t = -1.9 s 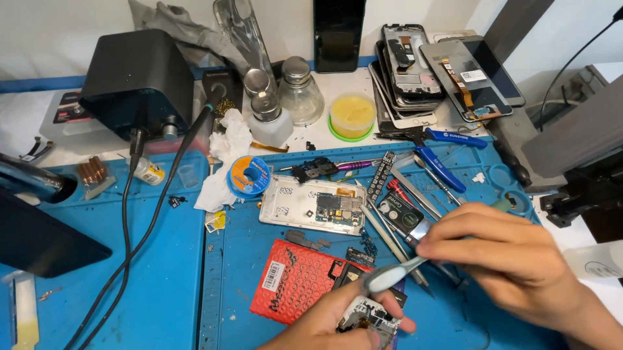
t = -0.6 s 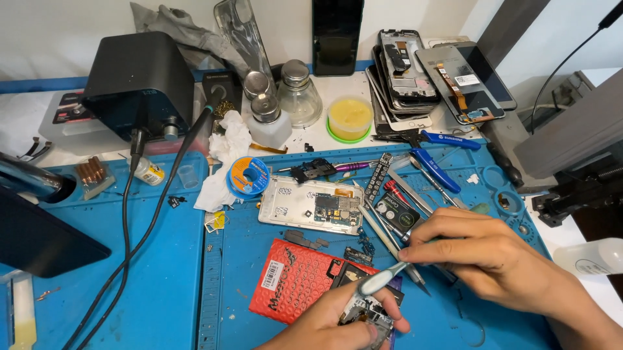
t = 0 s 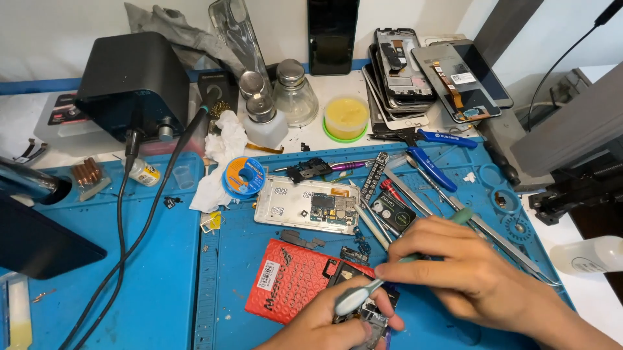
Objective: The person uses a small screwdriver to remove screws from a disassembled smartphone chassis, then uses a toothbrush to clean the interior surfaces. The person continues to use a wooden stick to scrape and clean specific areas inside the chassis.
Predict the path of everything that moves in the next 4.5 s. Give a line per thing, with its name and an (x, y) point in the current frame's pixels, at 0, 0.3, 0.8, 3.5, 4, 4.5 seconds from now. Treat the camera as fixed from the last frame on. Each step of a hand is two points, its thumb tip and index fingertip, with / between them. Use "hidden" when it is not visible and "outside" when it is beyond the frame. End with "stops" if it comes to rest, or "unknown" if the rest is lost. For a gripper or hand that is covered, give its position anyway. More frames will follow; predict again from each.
green and white toothbrush: (404, 262) (418, 252) (426, 248) (438, 231) (407, 247) (456, 190)
smartphone chassis frame: (368, 326) (358, 328) (361, 334) (360, 310) stops
left hand: (376, 323)/(389, 311) outside/(395, 300) (388, 299)/(388, 288) (360, 329)/(397, 282) (371, 322)/(392, 284) (388, 325)/(406, 292)
right hand: (424, 264)/(382, 271) (441, 246)/(399, 261) (452, 283)/(396, 270) (458, 244)/(409, 241) (417, 262)/(377, 260) (461, 202)/(446, 183)

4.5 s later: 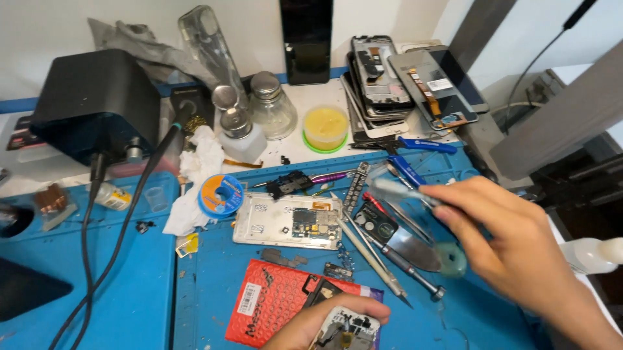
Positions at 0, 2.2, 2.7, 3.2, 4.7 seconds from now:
green and white toothbrush: (433, 202) (409, 233) stops
smartphone chassis frame: (346, 332) hidden hidden outside outside
cream stick-like scraping tool: (371, 259) (458, 336) (456, 340) (433, 320) (434, 297)
right hand: (440, 212)/(425, 194) (365, 344)/(380, 343) (361, 341)/(382, 340) (353, 346)/(376, 342) (361, 343)/(383, 336)

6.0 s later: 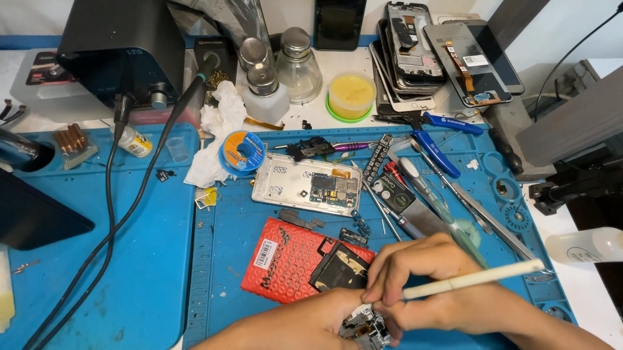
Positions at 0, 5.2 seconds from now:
cream stick-like scraping tool: (465, 281) (484, 323)

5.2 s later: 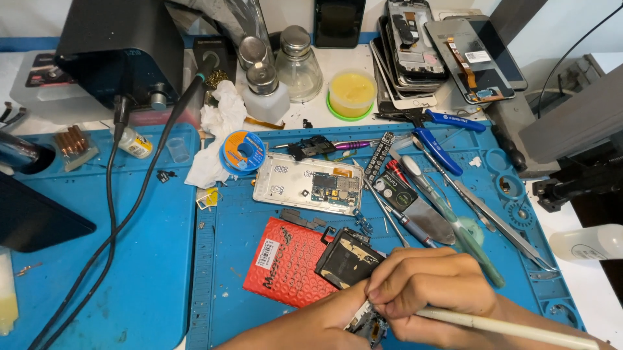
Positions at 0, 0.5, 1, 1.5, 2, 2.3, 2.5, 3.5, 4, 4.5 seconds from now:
smartphone chassis frame: hidden (366, 319) (333, 294) (313, 277) (332, 240) (345, 226) (349, 225) (355, 249) (351, 272) (351, 271)
cream stick-like scraping tool: (498, 328) (509, 292) (510, 263) (448, 280) (429, 303) (449, 284) (483, 271) (487, 262) (469, 280) (466, 279)
right hand: (381, 319)/(396, 316) (395, 299)/(397, 287) (411, 256)/(398, 232) (390, 260)/(395, 263) (372, 281)/(405, 295) (392, 259)/(418, 270) (429, 237)/(428, 227) (398, 278)/(399, 272) (386, 301)/(381, 288) (383, 298)/(379, 288)

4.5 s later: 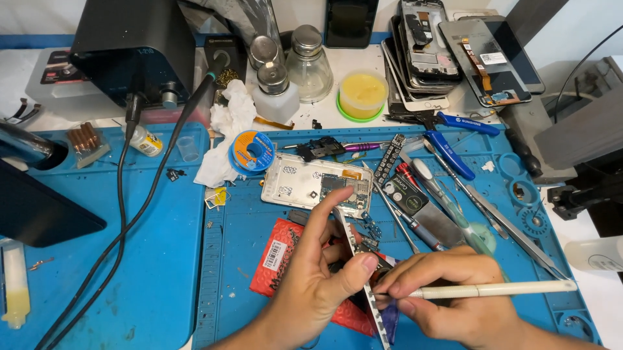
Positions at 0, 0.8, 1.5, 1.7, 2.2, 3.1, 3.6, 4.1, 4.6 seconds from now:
cream stick-like scraping tool: (484, 290) (484, 289) (485, 288) (488, 297) (486, 311) (490, 318) (482, 309) stops
left hand: (371, 258)/(353, 192) (373, 263)/(356, 199) (376, 267)/(356, 199) (374, 264)/(354, 199) (373, 271)/(359, 204) (376, 274)/(362, 209) (373, 272)/(361, 208) stops
right hand: (396, 305)/(392, 295) (393, 303)/(393, 296) (397, 304)/(396, 295) (391, 309)/(394, 297) (387, 318)/(389, 312) (385, 317)/(398, 317) (384, 317)/(393, 313) stops

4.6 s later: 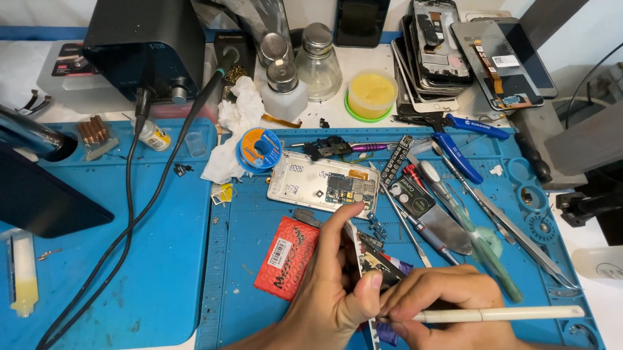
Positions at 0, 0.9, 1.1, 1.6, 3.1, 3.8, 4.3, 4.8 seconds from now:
cream stick-like scraping tool: (488, 315) (490, 312) (489, 313) (485, 310) (489, 313) (493, 312) (491, 306) (497, 306)

